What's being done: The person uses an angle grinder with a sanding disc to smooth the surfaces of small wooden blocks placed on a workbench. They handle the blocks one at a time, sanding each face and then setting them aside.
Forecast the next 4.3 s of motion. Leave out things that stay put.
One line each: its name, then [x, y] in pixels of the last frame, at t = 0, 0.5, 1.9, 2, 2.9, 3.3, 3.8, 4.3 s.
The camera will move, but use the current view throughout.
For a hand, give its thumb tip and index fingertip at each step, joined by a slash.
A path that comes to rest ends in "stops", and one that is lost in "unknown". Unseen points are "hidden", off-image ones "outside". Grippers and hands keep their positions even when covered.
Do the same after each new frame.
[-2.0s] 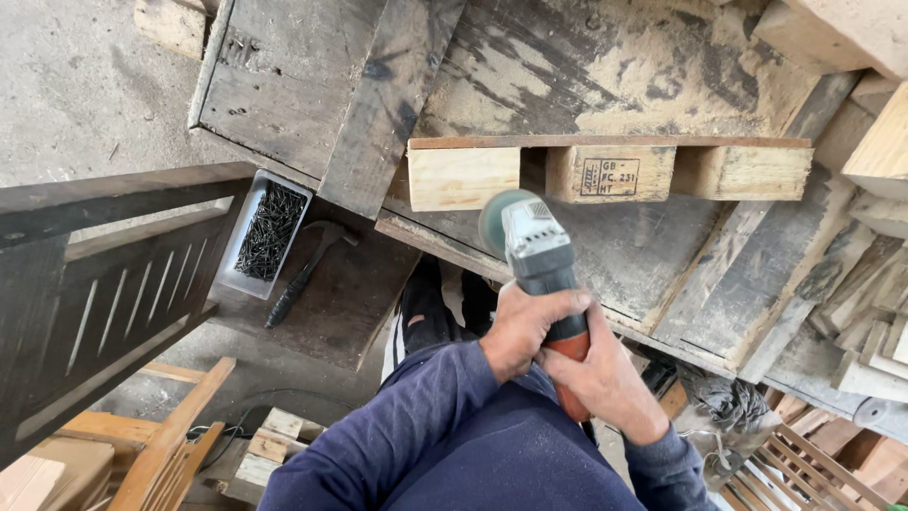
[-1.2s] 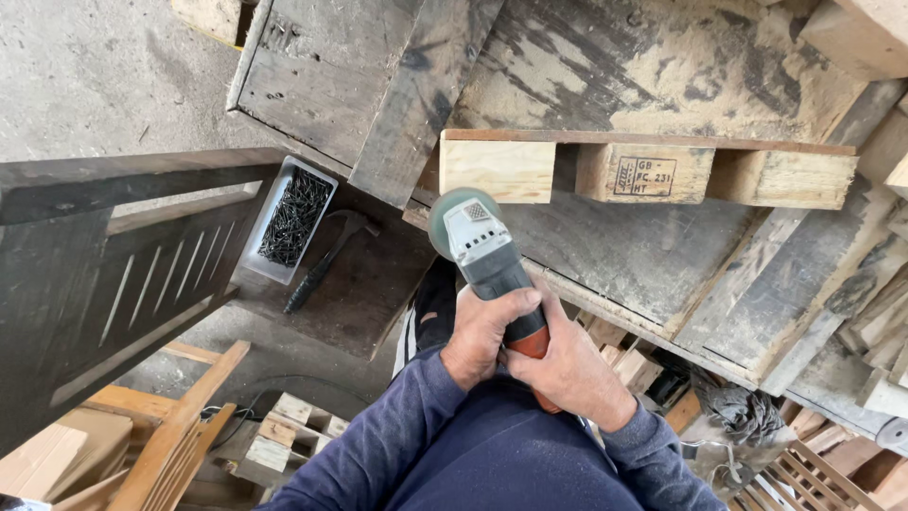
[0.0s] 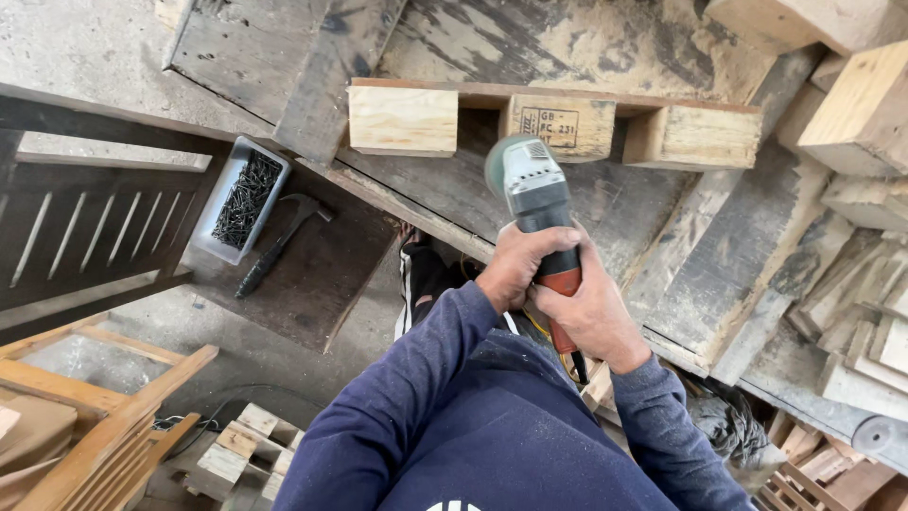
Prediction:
angle grinder with sanding disc: [545, 224] [556, 202] [620, 185] [614, 179] [553, 169] [563, 177] [577, 199] [573, 186]
left hand: [568, 236]/[567, 230] [582, 214]/[582, 212] [651, 203]/[644, 199] [643, 196]/[635, 193] [583, 192]/[579, 188] [594, 203]/[592, 202] [613, 207]/[608, 202] [606, 195]/[601, 191]
right hand: [536, 293]/[559, 229] [548, 270]/[571, 216] [613, 243]/[651, 183] [604, 239]/[642, 176] [555, 244]/[578, 182] [561, 259]/[582, 218] [574, 261]/[597, 218] [568, 241]/[594, 191]

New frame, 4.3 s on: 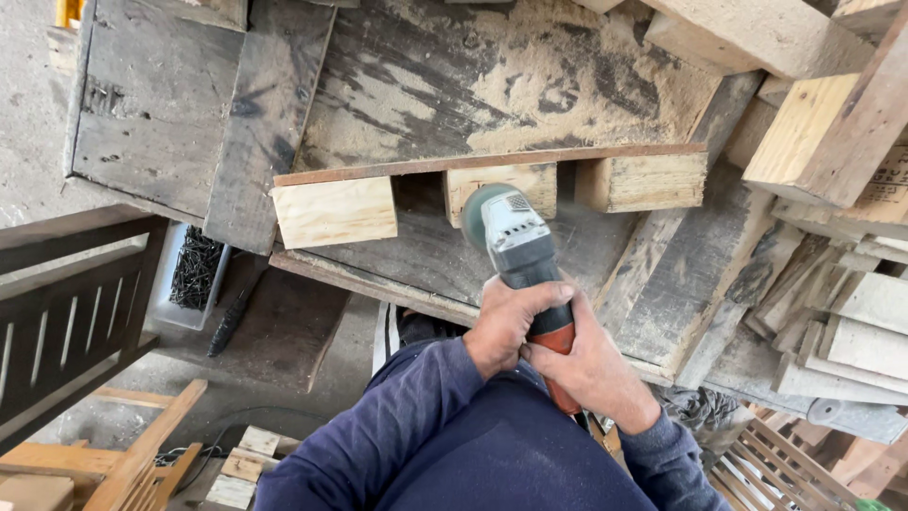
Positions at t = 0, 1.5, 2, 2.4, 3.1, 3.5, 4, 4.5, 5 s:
angle grinder with sanding disc: [529, 271] [577, 273] [566, 271] [546, 282] [534, 302] [562, 302] [580, 292] [591, 308] [499, 308]
left hand: [563, 283]/[559, 271] [616, 290]/[606, 277] [600, 294]/[594, 283] [578, 312]/[572, 299] [564, 323]/[557, 306] [592, 324]/[582, 306] [610, 319]/[602, 303] [621, 339]/[613, 318] [528, 328]/[522, 308]
right hand: [526, 339]/[552, 269] [566, 338]/[591, 285] [564, 346]/[587, 300] [541, 366]/[563, 303] [535, 378]/[564, 294] [559, 373]/[587, 298] [572, 365]/[605, 293] [571, 376]/[612, 308] [504, 384]/[529, 293]

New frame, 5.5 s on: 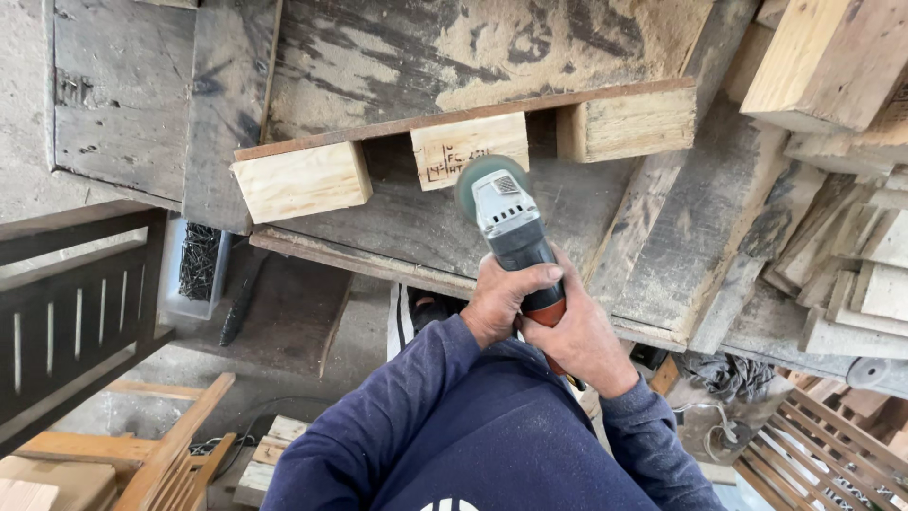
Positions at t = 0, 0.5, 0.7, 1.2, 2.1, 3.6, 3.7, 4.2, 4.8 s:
angle grinder with sanding disc: [521, 250] [555, 241] [573, 236] [481, 228] [470, 253] [482, 246] [485, 228] [473, 236] [461, 210]
left hand: [553, 270]/[547, 253] [588, 268]/[583, 253] [602, 266]/[597, 250] [514, 254]/[512, 241] [503, 264]/[501, 251] [516, 261]/[513, 248] [518, 262]/[513, 252] [506, 244]/[504, 234] [494, 240]/[494, 233]
right hand: [522, 319]/[557, 240] [549, 314]/[588, 240] [558, 314]/[600, 239] [489, 317]/[520, 227] [475, 326]/[498, 248] [487, 324]/[512, 260] [489, 323]/[514, 263] [476, 305]/[501, 235] [472, 309]/[490, 237]

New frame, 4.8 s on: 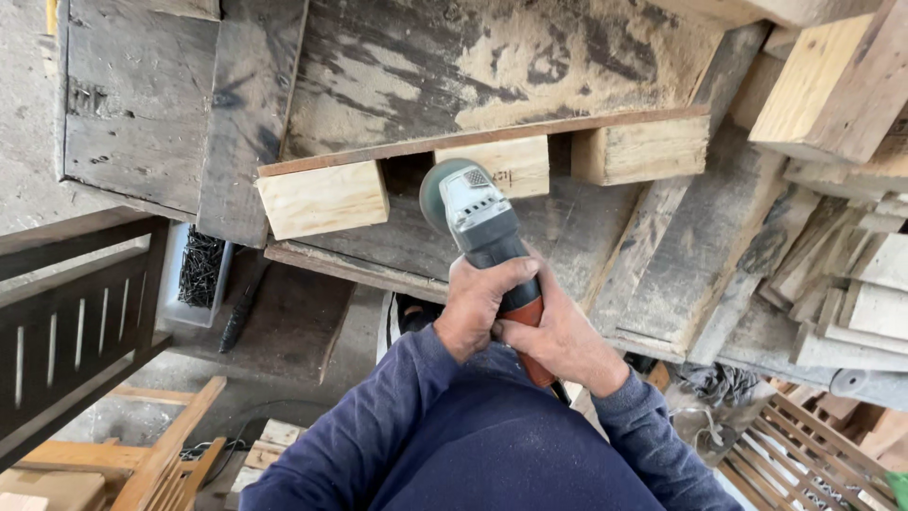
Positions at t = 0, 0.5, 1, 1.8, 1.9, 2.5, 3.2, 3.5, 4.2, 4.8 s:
angle grinder with sanding disc: [495, 244] [541, 285] [543, 270] [545, 261] [548, 265] [556, 256] [584, 252] [592, 265] [533, 258] [597, 253]
left hand: [530, 277]/[528, 269] [573, 313]/[563, 296] [577, 292]/[569, 278] [576, 293]/[573, 284] [578, 295]/[575, 286] [591, 286]/[586, 275] [616, 285]/[612, 274] [626, 289]/[622, 278] [565, 277]/[562, 265] [631, 275]/[627, 263]
right hand: [504, 343]/[519, 269] [542, 364]/[564, 285] [542, 345]/[566, 280] [536, 345]/[565, 302] [536, 346]/[567, 303] [555, 337]/[591, 264] [578, 334]/[612, 269] [582, 337]/[611, 285] [549, 334]/[572, 246] [592, 327]/[629, 249]

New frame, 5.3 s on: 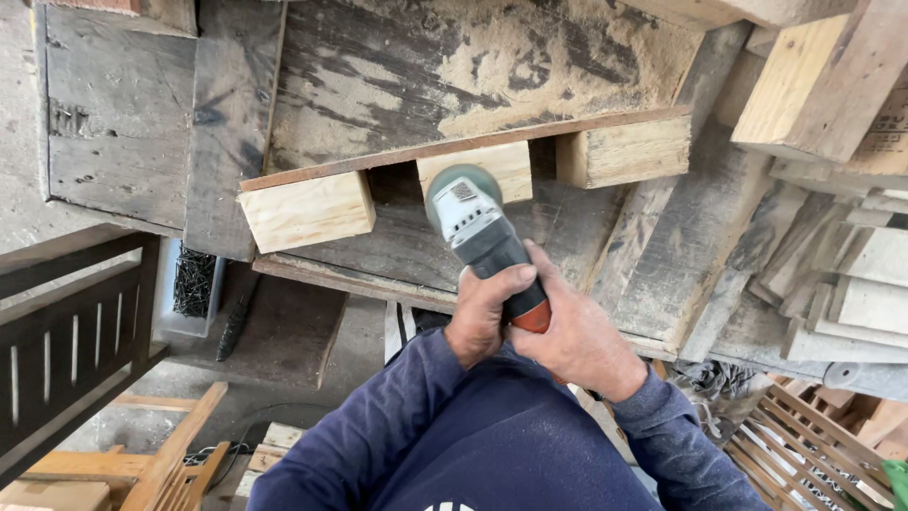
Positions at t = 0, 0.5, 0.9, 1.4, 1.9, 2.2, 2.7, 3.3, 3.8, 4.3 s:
angle grinder with sanding disc: [494, 253] [562, 243] [550, 262] [615, 272] [623, 262] [619, 238] [619, 215] [602, 210] [638, 189] [649, 210]
left hand: [529, 271]/[527, 256] [596, 263]/[592, 250] [582, 282]/[578, 266] [642, 295]/[635, 278] [645, 286]/[635, 278] [640, 269]/[634, 261] [655, 243]/[645, 230] [638, 232]/[627, 224] [672, 219]/[660, 211] [684, 221]/[670, 210]
right hand: [515, 329]/[539, 236] [562, 319]/[597, 234] [556, 334]/[584, 246] [607, 347]/[636, 274] [608, 340]/[635, 277] [600, 316]/[646, 253] [604, 294]/[636, 237] [605, 289]/[631, 215] [627, 274]/[657, 211] [644, 267]/[675, 198]

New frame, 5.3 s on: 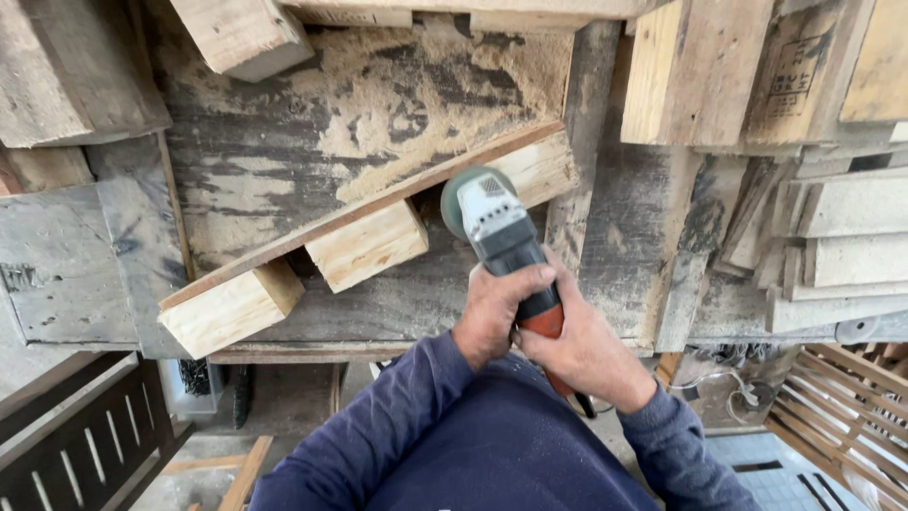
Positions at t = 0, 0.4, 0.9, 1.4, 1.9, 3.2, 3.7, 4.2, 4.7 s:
angle grinder with sanding disc: [511, 253] [517, 272] [539, 304] [527, 300] [569, 284] [551, 273] [605, 249] [573, 252] [582, 259]
left hand: [547, 277]/[545, 263] [551, 295]/[551, 280] [573, 325]/[566, 303] [563, 321]/[557, 304] [602, 309]/[596, 289] [590, 290]/[581, 275] [637, 273]/[629, 257] [612, 266]/[603, 256] [626, 274]/[611, 259]
right hand: [525, 344]/[549, 254] [527, 356]/[549, 277] [540, 377]/[570, 290] [536, 374]/[560, 286] [564, 355]/[600, 276] [569, 346]/[589, 257] [594, 302]/[630, 214] [586, 324]/[608, 244] [587, 331]/[612, 250]

